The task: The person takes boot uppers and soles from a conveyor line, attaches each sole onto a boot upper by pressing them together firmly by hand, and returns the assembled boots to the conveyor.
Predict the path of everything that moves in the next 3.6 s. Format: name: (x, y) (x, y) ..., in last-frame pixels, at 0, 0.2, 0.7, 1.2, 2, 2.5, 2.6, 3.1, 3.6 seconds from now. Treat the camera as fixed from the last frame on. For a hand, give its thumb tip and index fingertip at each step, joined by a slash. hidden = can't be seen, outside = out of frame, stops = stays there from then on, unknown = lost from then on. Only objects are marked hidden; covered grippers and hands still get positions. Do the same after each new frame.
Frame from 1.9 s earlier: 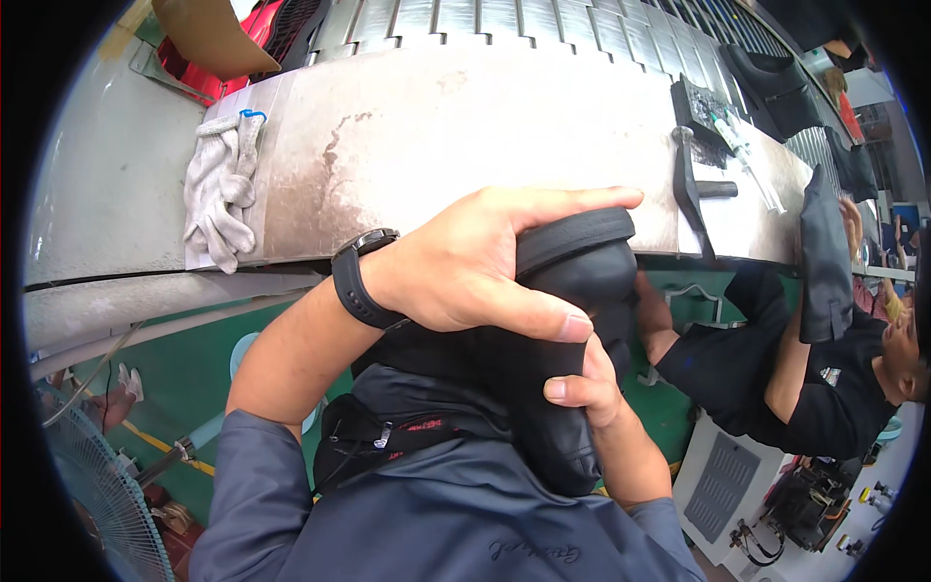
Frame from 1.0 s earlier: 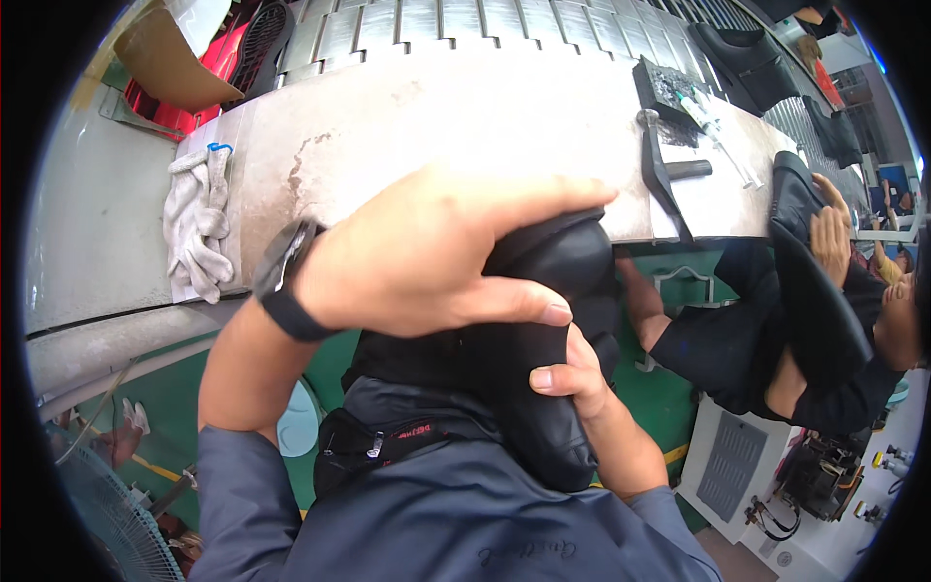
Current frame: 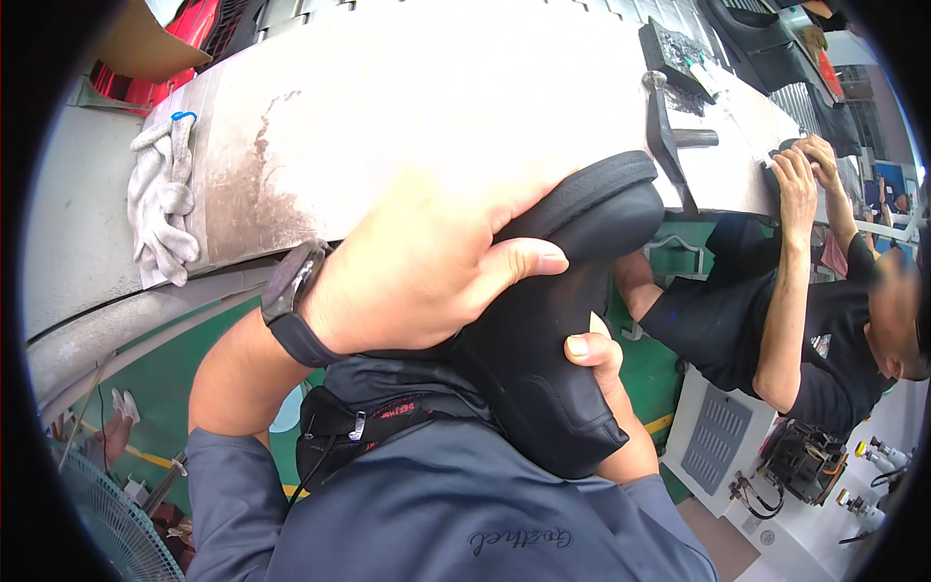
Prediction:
black leather boot with rubber sole: (531, 332) (540, 328) (553, 330) (568, 340) (561, 339) (556, 345) (581, 337) (581, 0) (580, 7)
left hand: (541, 254)/(568, 176) (541, 266)/(560, 155) (615, 284)/(650, 118) (543, 283)/(590, 198) (626, 187)/(543, 223) (611, 204)/(539, 206) (629, 197)/(553, 194) (623, 56)/outside (571, 71)/outside
right hand: (573, 338)/(506, 280) (566, 342)/(507, 281) (610, 338)/(516, 269) (663, 328)/(592, 221) (620, 354)/(521, 286) (606, 376)/(524, 296) (627, 387)/(551, 281) (423, 128)/(568, 49) unknown

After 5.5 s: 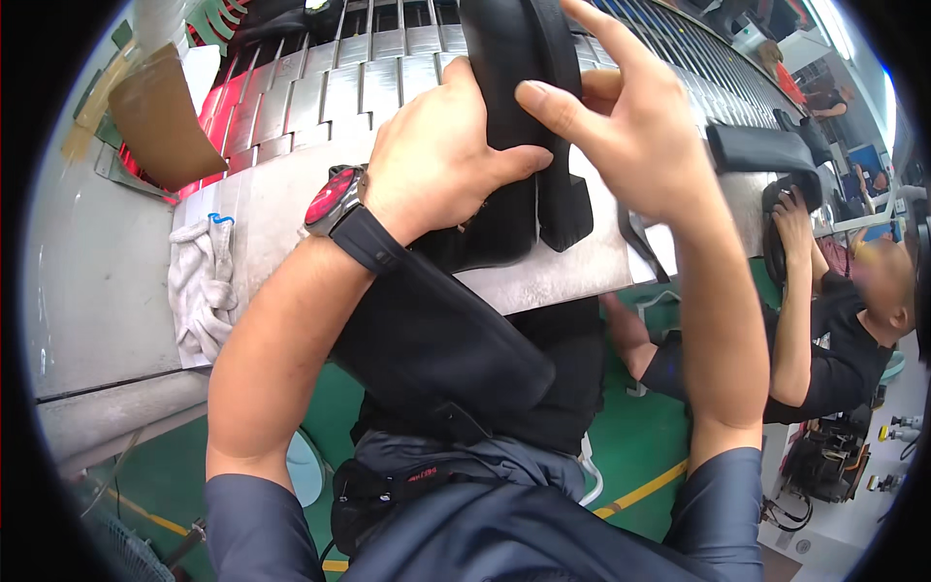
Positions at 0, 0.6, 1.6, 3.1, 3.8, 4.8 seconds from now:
black leather boot with rubber sole: (502, 189) (504, 184) (490, 188) (509, 187) (523, 159) (536, 166)
left hand: (524, 150)/(481, 82) (527, 161)/(475, 85) (533, 151)/(517, 79) (524, 165)/(468, 82) (534, 180)/(471, 73) (551, 207)/(479, 75)
right hand: (574, 107)/(558, 37) (541, 62)/(525, 39) (531, 123)/(526, 99) (542, 54)/(577, 90) outside/(567, 59) (472, 60)/(562, 7)

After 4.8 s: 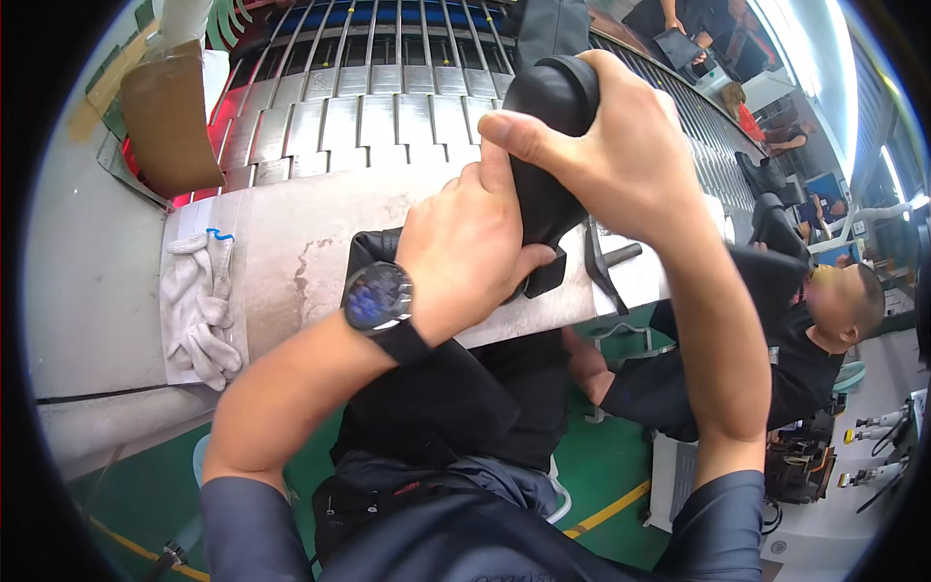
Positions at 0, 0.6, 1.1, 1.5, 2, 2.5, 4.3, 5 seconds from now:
black leather boot with rubber sole: (535, 218) (456, 250) (565, 244) (520, 225) (521, 220) (514, 215) (627, 290) (602, 465)
left hand: (540, 251)/(490, 132) (469, 223)/(421, 148) (625, 271)/(602, 144) (608, 253)/(588, 135) (585, 217)/(558, 115) (587, 217)/(530, 103) (576, 354)/(576, 209) (564, 485)/(557, 447)
right hand: (500, 127)/(572, 83) (578, 351)/(585, 251) (664, 104)/(629, 86) (659, 156)/(649, 135) (633, 171)/(579, 145) (574, 216)/(547, 193) (742, 257)/(678, 162) (686, 484)/(675, 404)

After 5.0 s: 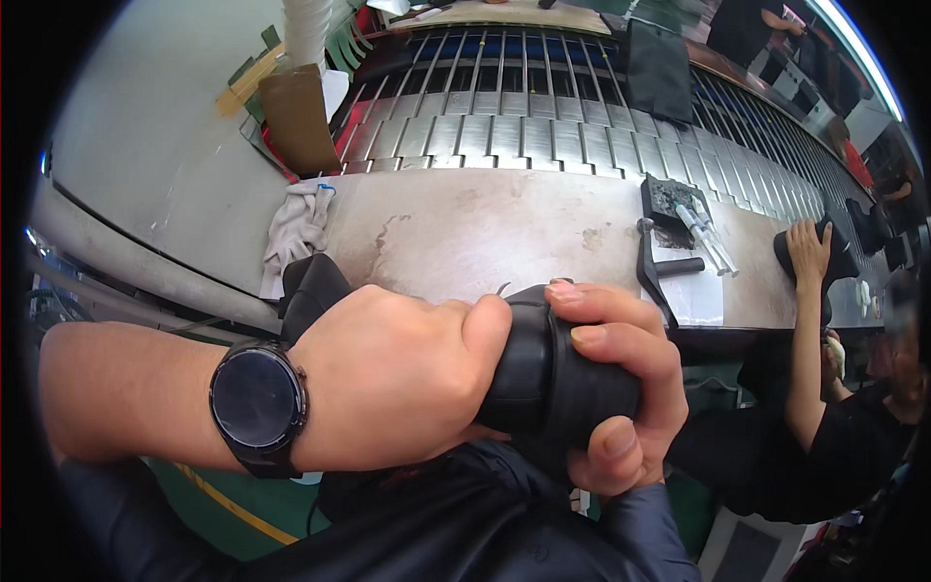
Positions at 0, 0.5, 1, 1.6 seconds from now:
black leather boot with rubber sole: (502, 371) (517, 394) (512, 244) (524, 281)
left hand: (491, 411)/(468, 340) (475, 406)/(484, 342) (506, 273)/(529, 222) (521, 317)/(537, 208)
right hand: (593, 439)/(582, 322) (590, 465)/(592, 358) (570, 320)/(631, 223) (573, 288)/(585, 260)

